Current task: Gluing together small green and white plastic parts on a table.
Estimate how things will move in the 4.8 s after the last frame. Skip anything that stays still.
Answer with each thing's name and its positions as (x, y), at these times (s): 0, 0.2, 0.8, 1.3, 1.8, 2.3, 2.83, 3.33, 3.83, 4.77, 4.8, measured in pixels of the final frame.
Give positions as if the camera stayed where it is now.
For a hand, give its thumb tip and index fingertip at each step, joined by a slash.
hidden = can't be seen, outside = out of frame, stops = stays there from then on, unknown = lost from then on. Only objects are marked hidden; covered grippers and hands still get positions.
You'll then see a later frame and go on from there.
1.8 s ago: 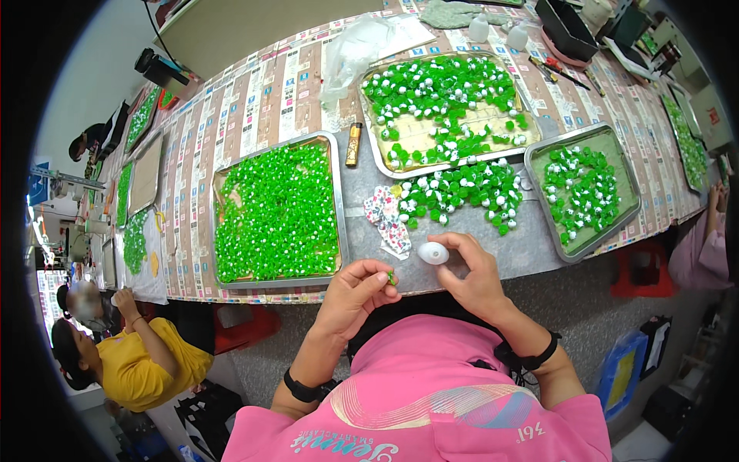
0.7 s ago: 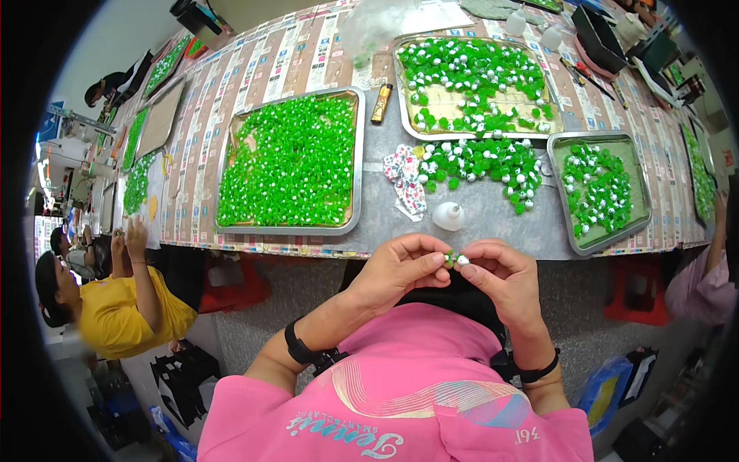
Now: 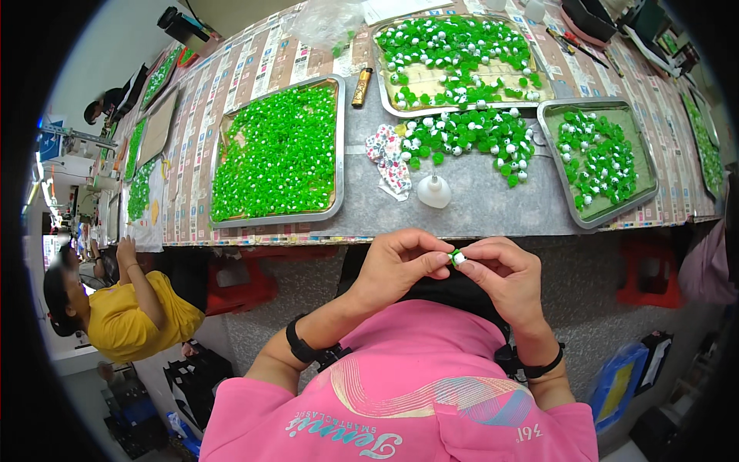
small green plastic toy body: (453, 256) (453, 259) (454, 257) (455, 260) (450, 271) (439, 269) (435, 275) (441, 268) (442, 270) (509, 226) (528, 217)
round green and white toy head: (460, 259) (459, 261) (458, 257) (459, 261) (455, 261) (441, 256) (436, 266) (442, 256) (443, 259) (513, 221) (531, 212)
left hand: (442, 256)/(447, 250) (443, 258)/(448, 254) (445, 254)/(449, 251) (446, 254)/(449, 253) (444, 259)/(450, 253) (431, 258)/(442, 246) (428, 265)/(436, 257) (432, 264)/(444, 249) (436, 265)/(444, 249) (421, 314)/(426, 281) (413, 337)/(419, 305)
right hand: (466, 265)/(466, 253) (466, 268)/(466, 258) (463, 265)/(465, 250) (466, 266)/(469, 251) (463, 262)/(466, 251) (453, 269)/(454, 248) (444, 274)/(453, 257) (453, 265)/(455, 248) (455, 264)/(454, 247) (517, 235)/(516, 224) (535, 225)/(537, 214)

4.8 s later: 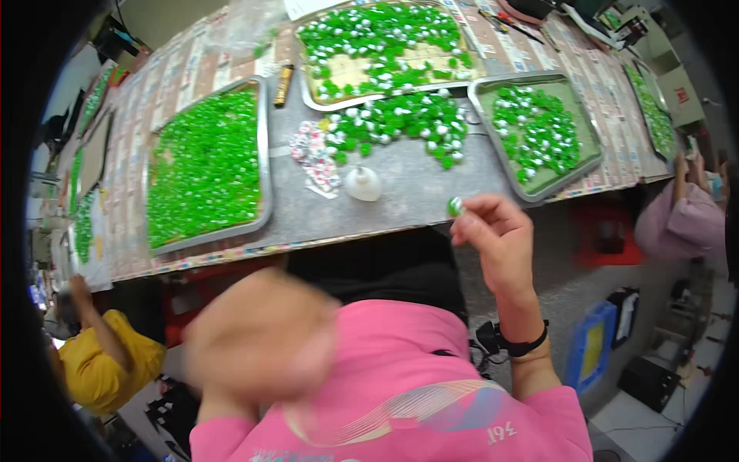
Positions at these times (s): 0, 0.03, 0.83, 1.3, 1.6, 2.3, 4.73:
small green plastic toy body: (453, 210) (472, 198) hidden hidden hidden hidden hidden
round green and white toy head: (456, 204) (475, 192) hidden hidden hidden hidden hidden
left hand: (368, 320)/(366, 284) (363, 349)/(361, 315) outside unknown
right hand: (463, 218)/(460, 207) (480, 206)/(481, 194) (584, 406)/(651, 367) unknown

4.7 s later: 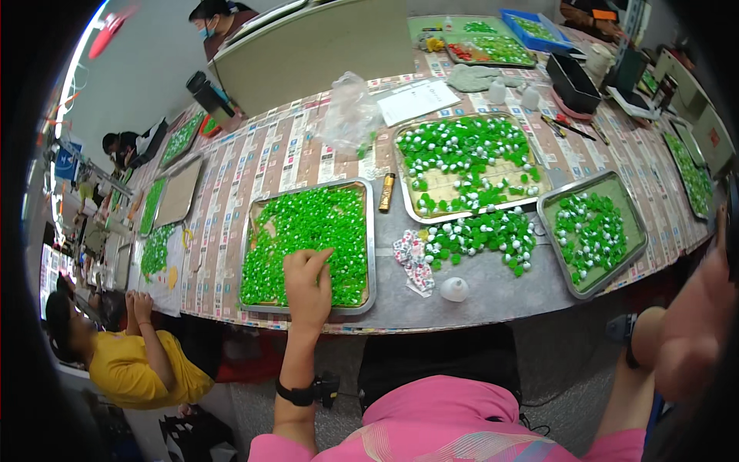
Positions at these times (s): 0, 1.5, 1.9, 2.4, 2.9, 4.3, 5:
translucent white glue bottle: (454, 290) (468, 303) (501, 313) (494, 322) stops
small green plastic toy body: hidden (416, 307) (429, 308) (432, 310) hidden (433, 309) (433, 310)
left hand: (326, 267)/(330, 257) (412, 311)/(414, 300) (424, 312)/(428, 303) (429, 315)/(427, 305) unknown

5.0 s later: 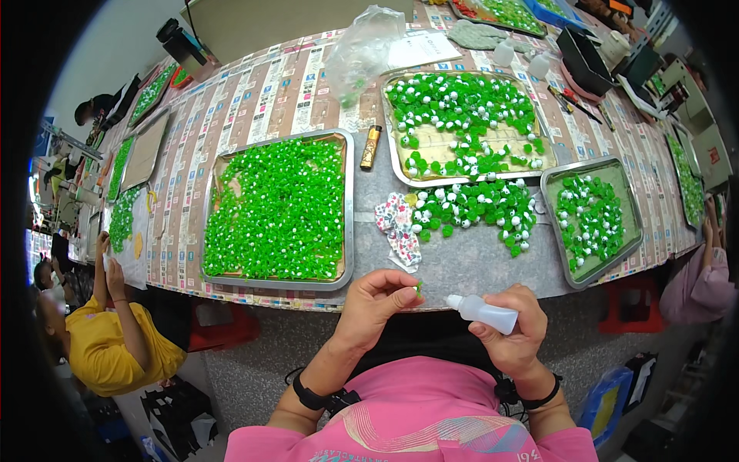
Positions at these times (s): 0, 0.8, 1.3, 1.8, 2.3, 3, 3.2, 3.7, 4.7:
translucent white glue bottle: (487, 313) (499, 297) (446, 263) stops
small green plastic toy body: (418, 289) (418, 289) (404, 296) (425, 304) (431, 307) (436, 314) (435, 314) (437, 319) (443, 325)
round green and white toy head: hidden hidden hidden hidden (458, 308) (444, 313) (442, 314) (442, 321) (448, 324)
left hand: (410, 292)/(411, 282) (407, 288)/(411, 283) (398, 302)/(397, 294) (418, 308)/(419, 300) (422, 311)/(425, 299) (429, 318)/(431, 306) (429, 320)/(432, 310) (430, 326)/(432, 319) (437, 322)/(437, 318)
right hand: (467, 327)/(490, 301) (480, 307)/(500, 288) (447, 278)/(454, 251) (504, 243)/(504, 233) (462, 315)/(459, 302) (453, 321)/(449, 309) (450, 323)/(449, 312) (454, 327)/(450, 321) (458, 333)/(456, 329)

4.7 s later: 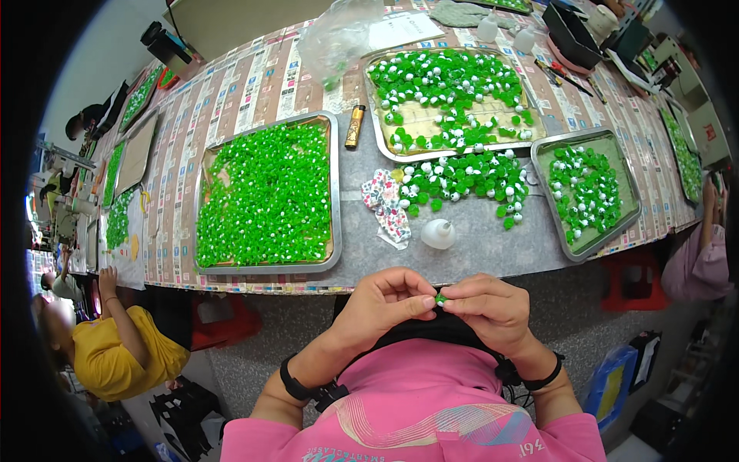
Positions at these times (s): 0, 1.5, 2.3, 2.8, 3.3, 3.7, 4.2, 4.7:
small green plastic toy body: (436, 301) (425, 321) (424, 320) (429, 312) (440, 311) (584, 220) hidden hidden
round green and white toy head: (441, 300) (433, 316) (432, 316) (433, 308) (450, 308) (588, 217) hidden hidden
left hand: (429, 299)/(430, 295) (423, 306)/(432, 296) (422, 304)/(432, 299) (420, 309)/(422, 294) (427, 310)/(429, 293) (292, 236)/(287, 226) (306, 219)/(304, 212) (309, 219)/(306, 214)
right hand: (452, 310)/(449, 305) (444, 321)/(437, 306) (443, 321)/(434, 304) (443, 316)/(435, 295) (455, 314)/(449, 297) (582, 227)/(589, 210) (589, 208)/(591, 199) (458, 252)/(463, 213)

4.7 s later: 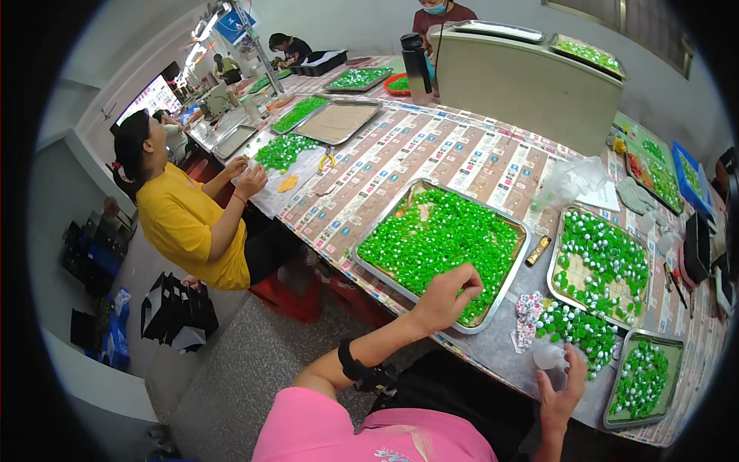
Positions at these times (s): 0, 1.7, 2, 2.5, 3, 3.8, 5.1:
translucent white glue bottle: (548, 357) (561, 406) (559, 406) (556, 406) (559, 407) (558, 406) (544, 384)
left hand: (477, 290)/(477, 285) (508, 372)/(513, 365) (508, 375)/(512, 368) (507, 375)/(512, 368) (511, 369)/(513, 369) unknown
right hand: (544, 375)/(567, 351) (540, 410)/(562, 400) (541, 410)/(560, 402) (538, 410)/(558, 401) (541, 410)/(561, 402) (542, 408)/(562, 400) (534, 386)/(551, 375)

